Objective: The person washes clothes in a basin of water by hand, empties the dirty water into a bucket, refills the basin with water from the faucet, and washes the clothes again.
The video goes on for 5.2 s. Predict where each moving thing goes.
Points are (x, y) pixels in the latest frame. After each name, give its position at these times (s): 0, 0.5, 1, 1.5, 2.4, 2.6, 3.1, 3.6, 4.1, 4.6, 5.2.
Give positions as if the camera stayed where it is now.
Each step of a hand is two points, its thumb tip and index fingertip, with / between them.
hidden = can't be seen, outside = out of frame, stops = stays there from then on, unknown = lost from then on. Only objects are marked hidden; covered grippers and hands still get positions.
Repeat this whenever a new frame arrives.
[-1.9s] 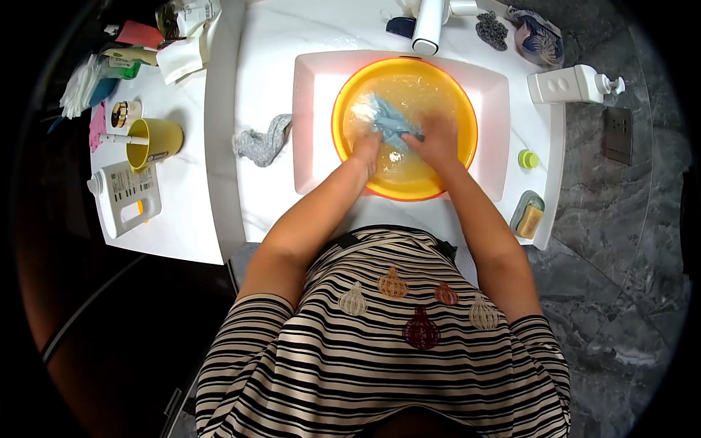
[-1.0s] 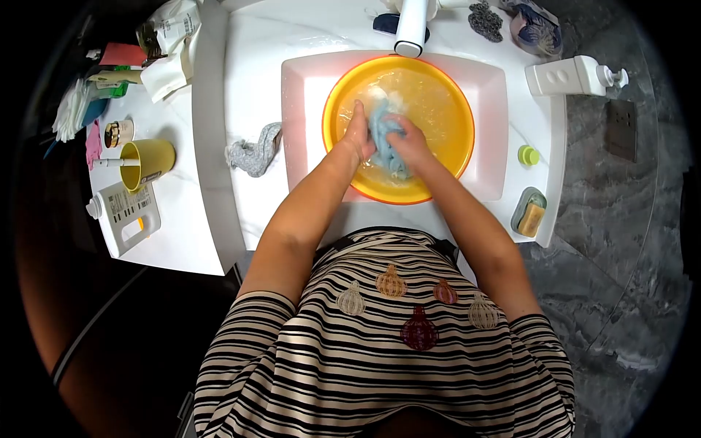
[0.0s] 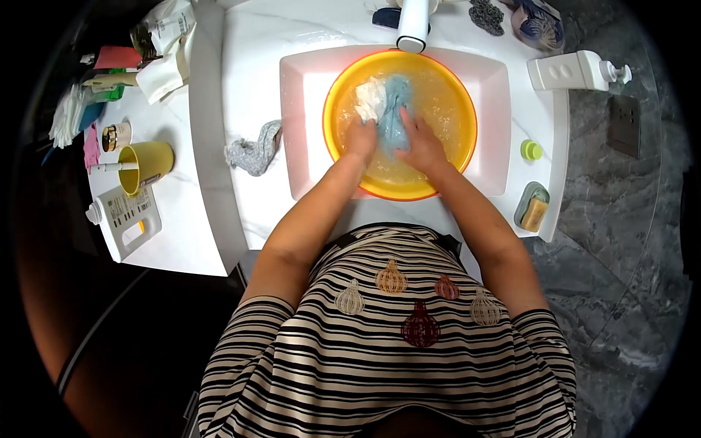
light blue and white garment: (390, 109) (369, 126) (404, 123) (398, 117) (387, 125) (399, 117) (401, 117) (371, 130) (404, 126) (402, 121) (370, 128)
left hand: (371, 118)/(368, 113) (362, 96)/(385, 104) (388, 101)/(406, 104) (378, 133)/(374, 102) (389, 101)/(408, 108) (379, 96)/(391, 102) (389, 127)/(380, 99) (369, 93)/(389, 109) (381, 101)/(397, 106) (383, 139)/(376, 113) (363, 94)/(389, 109)
right hand: (403, 147)/(405, 113) (361, 169)/(366, 157) (421, 103)/(429, 98) (413, 141)/(418, 114) (389, 102)/(400, 110) (412, 101)/(426, 103) (422, 129)/(425, 111) (351, 171)/(355, 165) (421, 97)/(427, 100) (426, 132)/(422, 114) (347, 170)/(356, 164)

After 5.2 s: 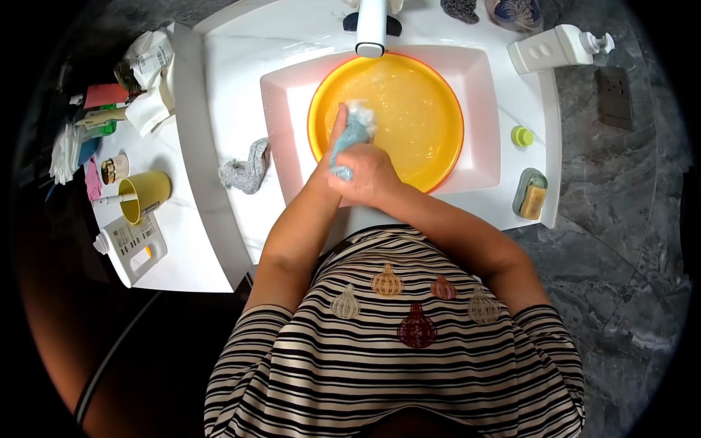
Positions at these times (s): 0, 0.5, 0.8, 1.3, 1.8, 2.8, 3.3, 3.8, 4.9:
light blue and white garment: (352, 136) (381, 129) (379, 125) (360, 128) (360, 142) (372, 127) (382, 135) (392, 149) (375, 155)
left hand: (343, 102)/(371, 113) (353, 111)/(376, 111) (373, 136)/(350, 110) (346, 95)/(379, 106) (365, 107)/(384, 109) (365, 123)/(365, 131) (370, 139)/(383, 131) (371, 140)/(397, 146) (370, 137)/(396, 154)
right hand: (332, 181)/(340, 173) (402, 104)/(409, 102) (399, 136)/(399, 118) (348, 173)/(347, 164) (348, 125)/(356, 115) (380, 152)/(375, 145) (421, 105)/(411, 94) (387, 99)/(377, 98) (375, 215)/(369, 219)

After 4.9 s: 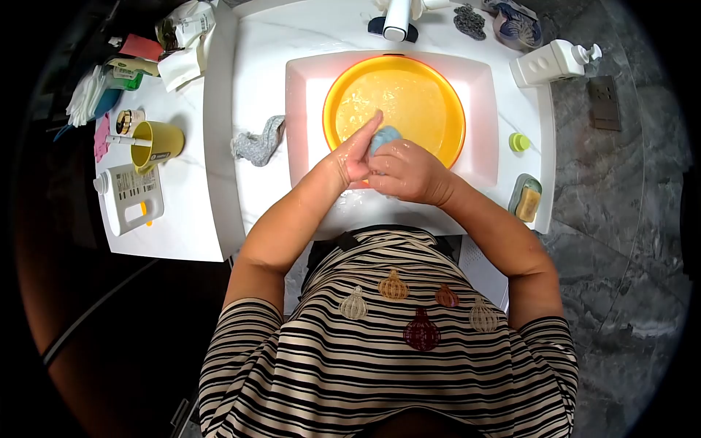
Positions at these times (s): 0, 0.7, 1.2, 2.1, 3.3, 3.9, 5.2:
light blue and white garment: (384, 138) (402, 147) (413, 153) (193, 209) (187, 214) stops
grey patterned garment: (259, 143) (259, 143) (259, 143) (259, 143) (272, 52) (281, 182) (417, 129)
left hand: (383, 117)/(404, 138) (431, 144)/(440, 144) (438, 200)/(438, 198) (158, 227)/(166, 210) (267, 62)/(257, 47) (280, 201)/(277, 184) (377, 128)/(373, 123)
right hand: (382, 180)/(378, 179) (414, 100)/(409, 119) (389, 143)/(399, 152) (319, 178)/(313, 179) (370, 181)/(367, 185) (363, 182)/(360, 186) (439, 116)/(434, 115)

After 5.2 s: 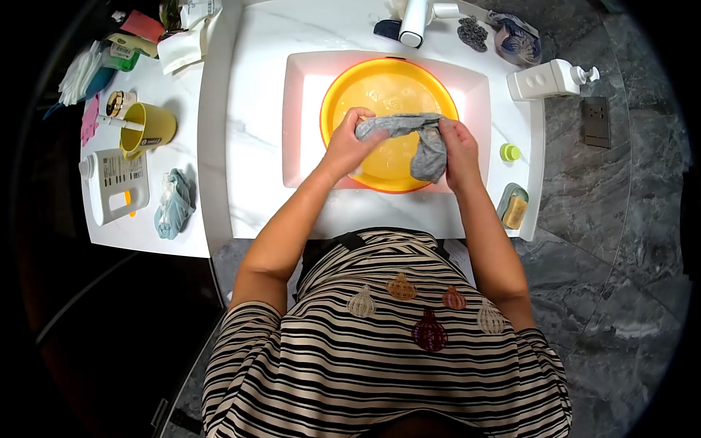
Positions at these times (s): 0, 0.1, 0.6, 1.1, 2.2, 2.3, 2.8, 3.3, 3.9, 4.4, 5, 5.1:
grey patterned garment: (417, 134) (424, 140) (388, 118) (378, 120) (379, 131) (384, 125) (370, 123) (395, 115) (370, 121) (381, 146) (380, 133) (380, 129)
left hand: (379, 130)/(375, 124) (373, 135)/(372, 122) (365, 125)/(357, 99) (358, 95)/(379, 102) (369, 129)/(367, 112) (366, 114)/(359, 102) (349, 98)/(374, 108) (368, 101)/(377, 104) (346, 95)/(378, 106) (373, 105)/(393, 112) (366, 119)/(360, 119) (349, 106)/(359, 107)
right hand: (441, 122)/(435, 121) (452, 116)/(445, 114) (407, 135)/(414, 116) (388, 135)/(385, 125) (398, 138)/(399, 127) (407, 122)/(410, 116) (350, 150)/(356, 150) (417, 103)/(412, 112) (369, 135)/(363, 128) (371, 105)/(380, 110) (393, 133)/(393, 121) (399, 124)/(402, 115)

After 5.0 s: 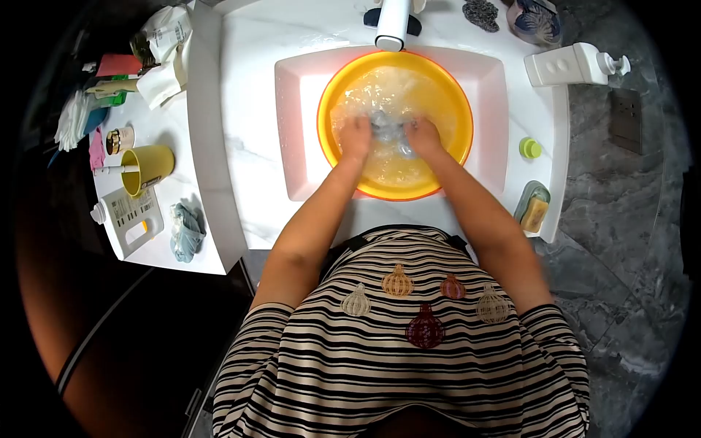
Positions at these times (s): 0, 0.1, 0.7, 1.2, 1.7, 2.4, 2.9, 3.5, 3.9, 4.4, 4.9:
grey patterned garment: (388, 130) (386, 127) (384, 141) (387, 130) (374, 133) (382, 115) (372, 123) (388, 113) (389, 119) (377, 116) (396, 126)
left hand: (369, 119)/(364, 118) (348, 108)/(361, 106) (370, 109)/(397, 115) (367, 121)/(358, 111) (364, 103)/(388, 112) (370, 119)/(350, 99) (356, 98)/(382, 104) (361, 99)/(370, 96) (369, 110)/(358, 104) (358, 99)/(383, 101) (367, 105)/(361, 99)
right hand: (400, 132)/(400, 118) (406, 121)/(409, 109) (381, 114)/(387, 119) (402, 145)/(396, 126) (351, 174)/(354, 167) (406, 126)/(418, 106) (356, 162)/(354, 147) (419, 101)/(421, 99) (405, 120)/(410, 114) (353, 145)/(358, 142) (415, 111)/(420, 96)

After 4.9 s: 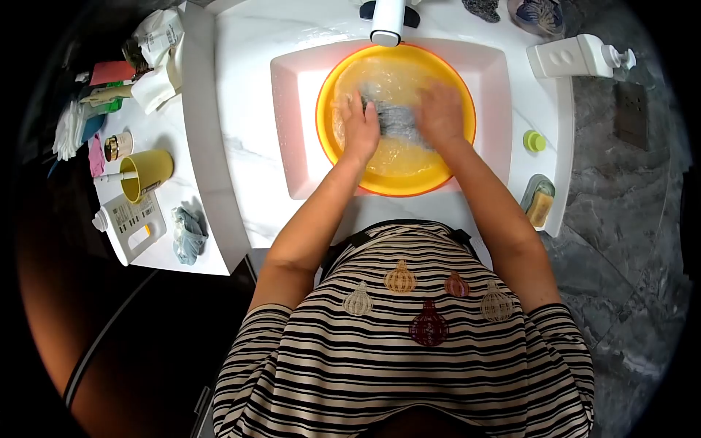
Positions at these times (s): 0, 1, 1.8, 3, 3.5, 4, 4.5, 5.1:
grey patterned garment: (396, 120) (376, 117) (395, 122) (378, 116) (367, 128) (396, 132) (386, 119) (378, 113)
left hand: (367, 101)/(360, 94) (352, 98)/(377, 108) (345, 98)/(371, 100) (348, 107)/(346, 108) (360, 99)/(383, 109) (376, 107)/(397, 106) (337, 101)/(365, 102) (368, 106)/(386, 115)
right hand: (416, 105)/(421, 90) (351, 144)/(356, 147) (410, 119)/(416, 109) (398, 130)/(399, 114) (356, 165)/(359, 161) (403, 92)/(407, 103) (406, 118)/(407, 110) (363, 128)/(372, 129)

